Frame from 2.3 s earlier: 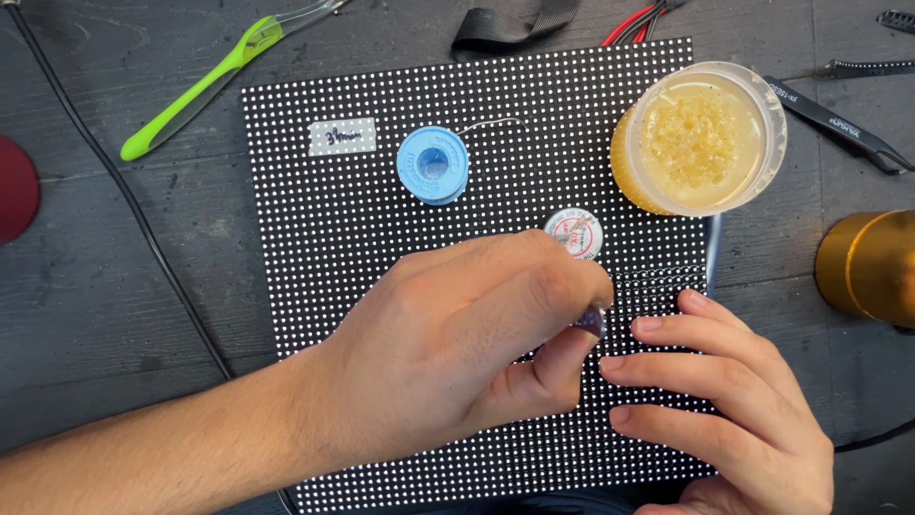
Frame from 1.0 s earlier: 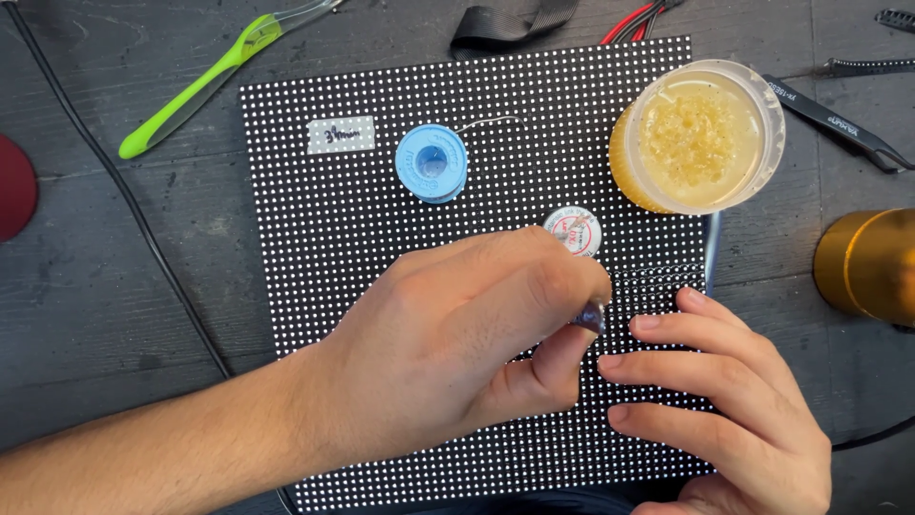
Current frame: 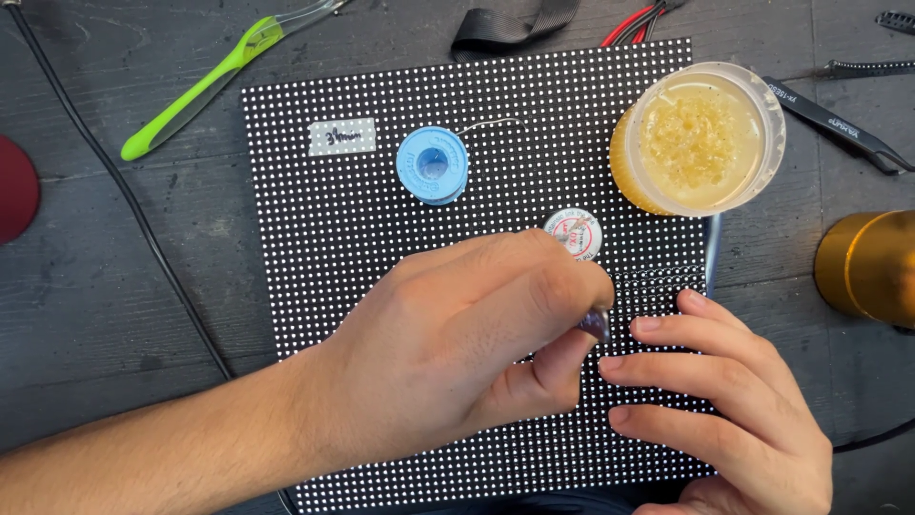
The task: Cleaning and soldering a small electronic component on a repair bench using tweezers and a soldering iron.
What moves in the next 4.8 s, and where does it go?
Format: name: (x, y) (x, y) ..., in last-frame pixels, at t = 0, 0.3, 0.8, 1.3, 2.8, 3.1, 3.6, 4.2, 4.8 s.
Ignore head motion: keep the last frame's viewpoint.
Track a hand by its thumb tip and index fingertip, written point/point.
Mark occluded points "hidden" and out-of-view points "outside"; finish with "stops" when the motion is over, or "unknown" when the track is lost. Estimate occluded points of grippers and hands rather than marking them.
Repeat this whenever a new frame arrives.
slim metal scalpel: (596, 323) (590, 316) (596, 325) (596, 330) (599, 370) stops
left hand: (577, 313)/(593, 319) (578, 313)/(593, 319) (577, 311)/(591, 322) (578, 316)/(591, 328) (586, 346)/(592, 352) (584, 353)/(588, 360) (586, 347)/(590, 354) stops

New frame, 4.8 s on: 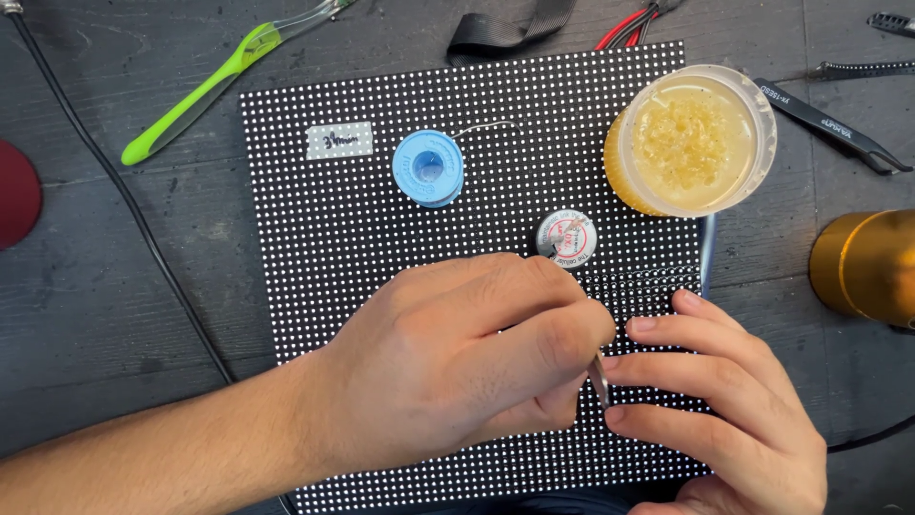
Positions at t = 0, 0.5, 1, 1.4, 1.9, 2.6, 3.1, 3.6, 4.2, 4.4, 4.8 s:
slim metal scalpel: (596, 369) (596, 366) (592, 360) (594, 364) (599, 382) (602, 392) (599, 386) (595, 374) stops

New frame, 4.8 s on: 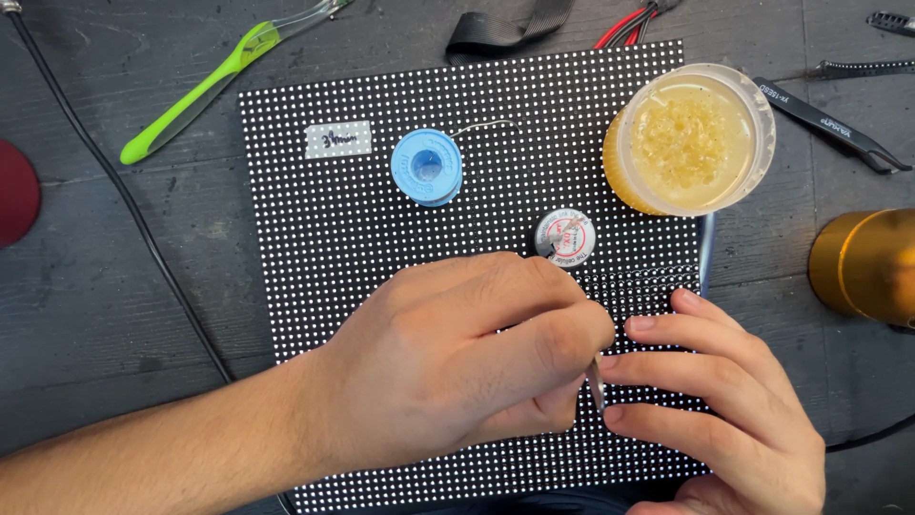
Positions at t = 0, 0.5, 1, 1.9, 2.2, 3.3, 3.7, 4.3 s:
left hand: (583, 352)/(585, 349) (577, 356)/(585, 355) (574, 342)/(581, 347) (580, 347)/(583, 348) (568, 336)/(583, 348) (574, 347)/(582, 353) (579, 357)/(581, 356) (576, 345)/(585, 352)

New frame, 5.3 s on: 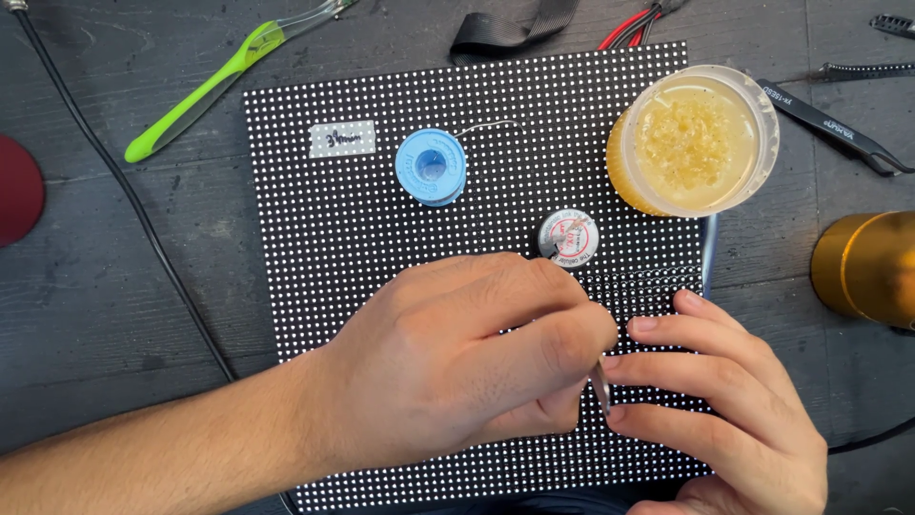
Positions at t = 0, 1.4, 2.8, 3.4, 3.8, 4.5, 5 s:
slim metal scalpel: (599, 376) (598, 371) (598, 374) (593, 360) (594, 353) stops
left hand: (580, 349)/(586, 350) (583, 346)/(586, 348) (578, 345)/(588, 350) (577, 330)/(588, 345) stops

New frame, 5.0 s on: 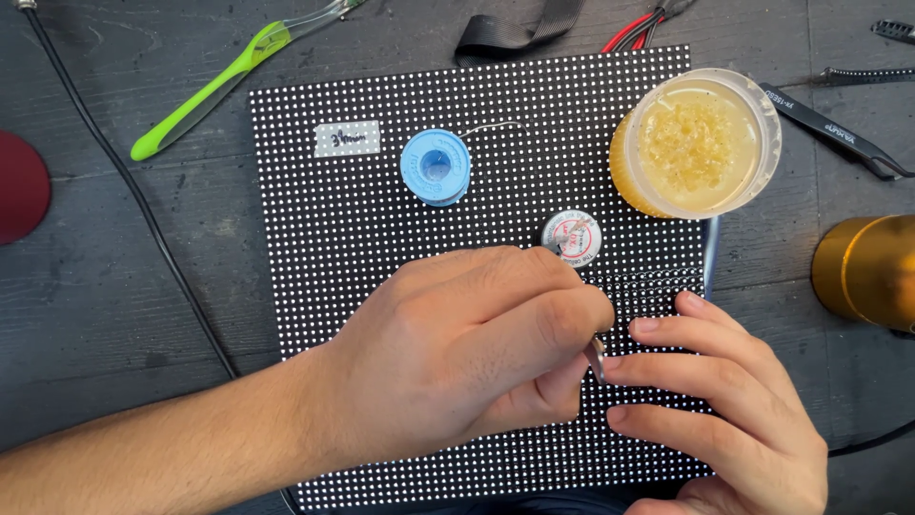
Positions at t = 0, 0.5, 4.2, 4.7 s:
slim metal scalpel: (595, 351) (580, 327) (233, 314) hidden
green and clear toothbrush: (254, 54) (254, 54) (356, 188) (414, 247)
left hand: (577, 327)/(588, 339) (579, 334)/(592, 324) (196, 250)/(207, 234) (394, 274)/(326, 256)

